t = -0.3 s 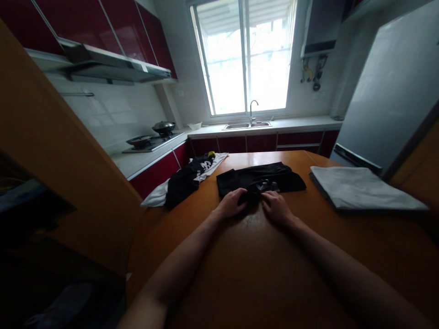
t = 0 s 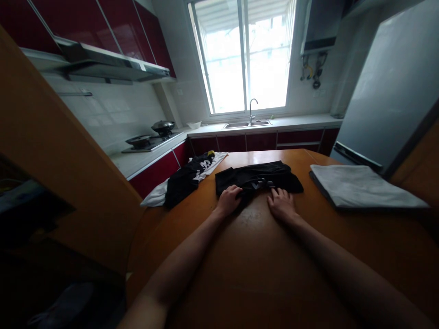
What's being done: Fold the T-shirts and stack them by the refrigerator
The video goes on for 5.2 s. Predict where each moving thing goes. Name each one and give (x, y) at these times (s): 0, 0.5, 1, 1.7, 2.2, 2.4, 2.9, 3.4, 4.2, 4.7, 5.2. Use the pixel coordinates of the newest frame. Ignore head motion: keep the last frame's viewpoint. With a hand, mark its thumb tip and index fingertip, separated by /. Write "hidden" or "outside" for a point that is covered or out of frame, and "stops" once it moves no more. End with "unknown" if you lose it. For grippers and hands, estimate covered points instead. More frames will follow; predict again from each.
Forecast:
black Nike T-shirt: (256, 178) (246, 178) (254, 188) (251, 193) (250, 163) (252, 159) (249, 202) (251, 207) (250, 228) (240, 227) (240, 223)
left hand: (240, 196)/(243, 191) (241, 198)/(243, 196) (240, 191)/(246, 185) (219, 203)/(225, 199) (225, 157)/(224, 155) (224, 159)/(224, 155) (210, 227)/(221, 216) (219, 211)/(222, 198) (214, 201)/(218, 197) (231, 187)/(230, 182) (232, 188)/(230, 182)
right hand: (268, 197)/(271, 191) (271, 193)/(270, 194) (269, 196)/(263, 194) (265, 219)/(261, 214) (270, 150)/(268, 151) (277, 151)/(272, 152) (291, 235)/(281, 231) (292, 208)/(292, 198) (298, 198)/(293, 201) (254, 200)/(253, 202) (262, 176)/(262, 175)

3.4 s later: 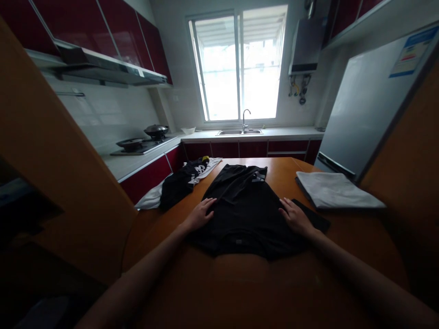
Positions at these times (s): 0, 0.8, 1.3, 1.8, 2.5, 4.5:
black Nike T-shirt: (244, 210) (243, 229) (233, 230) (233, 226) (243, 220) (241, 219)
left hand: (213, 214)/(217, 201) (209, 204)/(213, 200) (225, 192)/(224, 187) (226, 193)/(225, 187) (224, 191)/(219, 186) (217, 168)/(215, 164)
right hand: (280, 210)/(280, 202) (285, 201)/(281, 204) (247, 203)/(246, 205) (254, 182)/(254, 181) (272, 165)/(272, 160) (268, 182)/(271, 178)

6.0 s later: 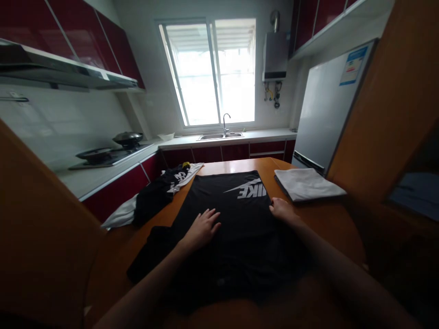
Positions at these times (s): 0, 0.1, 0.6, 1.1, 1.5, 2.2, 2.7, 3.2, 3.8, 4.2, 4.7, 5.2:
left hand: (218, 226)/(219, 215) (221, 227)/(222, 215) (223, 230)/(223, 217) (225, 230)/(224, 217) (225, 231)/(225, 217) (221, 228)/(221, 215) (214, 231)/(213, 219) (208, 228)/(207, 216) (158, 248)/(160, 230) (137, 244)/(143, 233) (181, 242)/(183, 226) (200, 261)/(205, 238)
right hand: (272, 207)/(272, 205) (270, 208)/(271, 206) (273, 209)/(273, 203) (258, 214)/(263, 203) (253, 219)/(258, 206) unknown

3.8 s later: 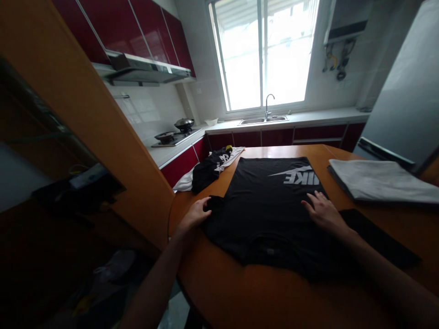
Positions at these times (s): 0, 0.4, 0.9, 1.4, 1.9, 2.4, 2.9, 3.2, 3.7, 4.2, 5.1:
left hand: (210, 210)/(211, 197) (196, 204)/(199, 196) (227, 210)/(228, 198) (244, 228)/(248, 212) (253, 241)/(261, 223) (266, 222)/(271, 210) (267, 221)/(270, 210) (270, 227)/(276, 218) (317, 320)/(339, 302) (273, 230)/(282, 225) (248, 218)/(250, 203)
right hand: (304, 202)/(308, 195) (301, 204)/(304, 197) (284, 217)/(281, 205) (289, 233)/(283, 214) (306, 237)/(299, 217) (338, 222)/(335, 206) (329, 229)/(323, 209) (313, 236)/(306, 217) (313, 233)/(308, 216) (305, 249)/(297, 226) (286, 221)/(283, 206)

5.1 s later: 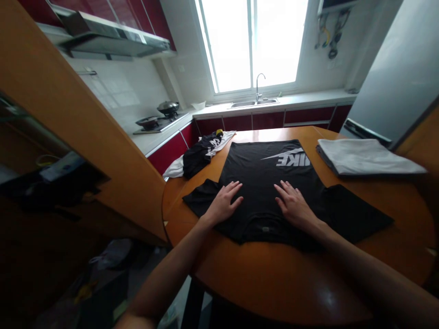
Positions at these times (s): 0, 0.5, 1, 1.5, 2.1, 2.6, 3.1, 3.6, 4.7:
left hand: (241, 198)/(242, 184) (213, 184)/(216, 178) (200, 184)/(201, 178) (203, 185)/(204, 181) (205, 185)/(208, 185) (223, 186)/(226, 185) (253, 215)/(257, 196) (252, 209)/(255, 194) (221, 188)/(216, 182)

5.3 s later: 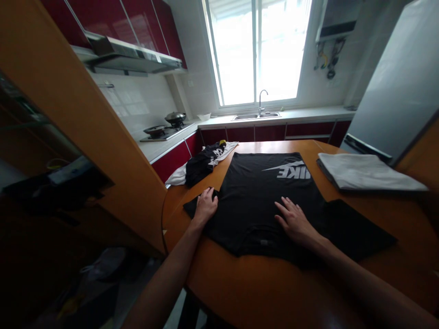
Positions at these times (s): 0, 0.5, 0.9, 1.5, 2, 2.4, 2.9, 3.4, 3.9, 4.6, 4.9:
left hand: (216, 196)/(215, 189) (184, 201)/(180, 199) (190, 203)/(186, 204) (208, 188)/(208, 179) (220, 182)/(222, 181) (224, 186)/(226, 185) (226, 188)/(227, 190) (226, 188)/(226, 188) (233, 195)/(237, 190) (231, 192)/(234, 187) (234, 199)/(234, 189)
right hand: (277, 215)/(275, 203) (276, 217)/(273, 205) (275, 218)/(272, 206) (241, 200)/(238, 200) (235, 204)/(233, 200) (240, 203)/(233, 193) (246, 201)/(240, 195) (246, 205)/(241, 201) (243, 204)/(238, 198) (244, 204)/(238, 198) (240, 209)/(235, 203)

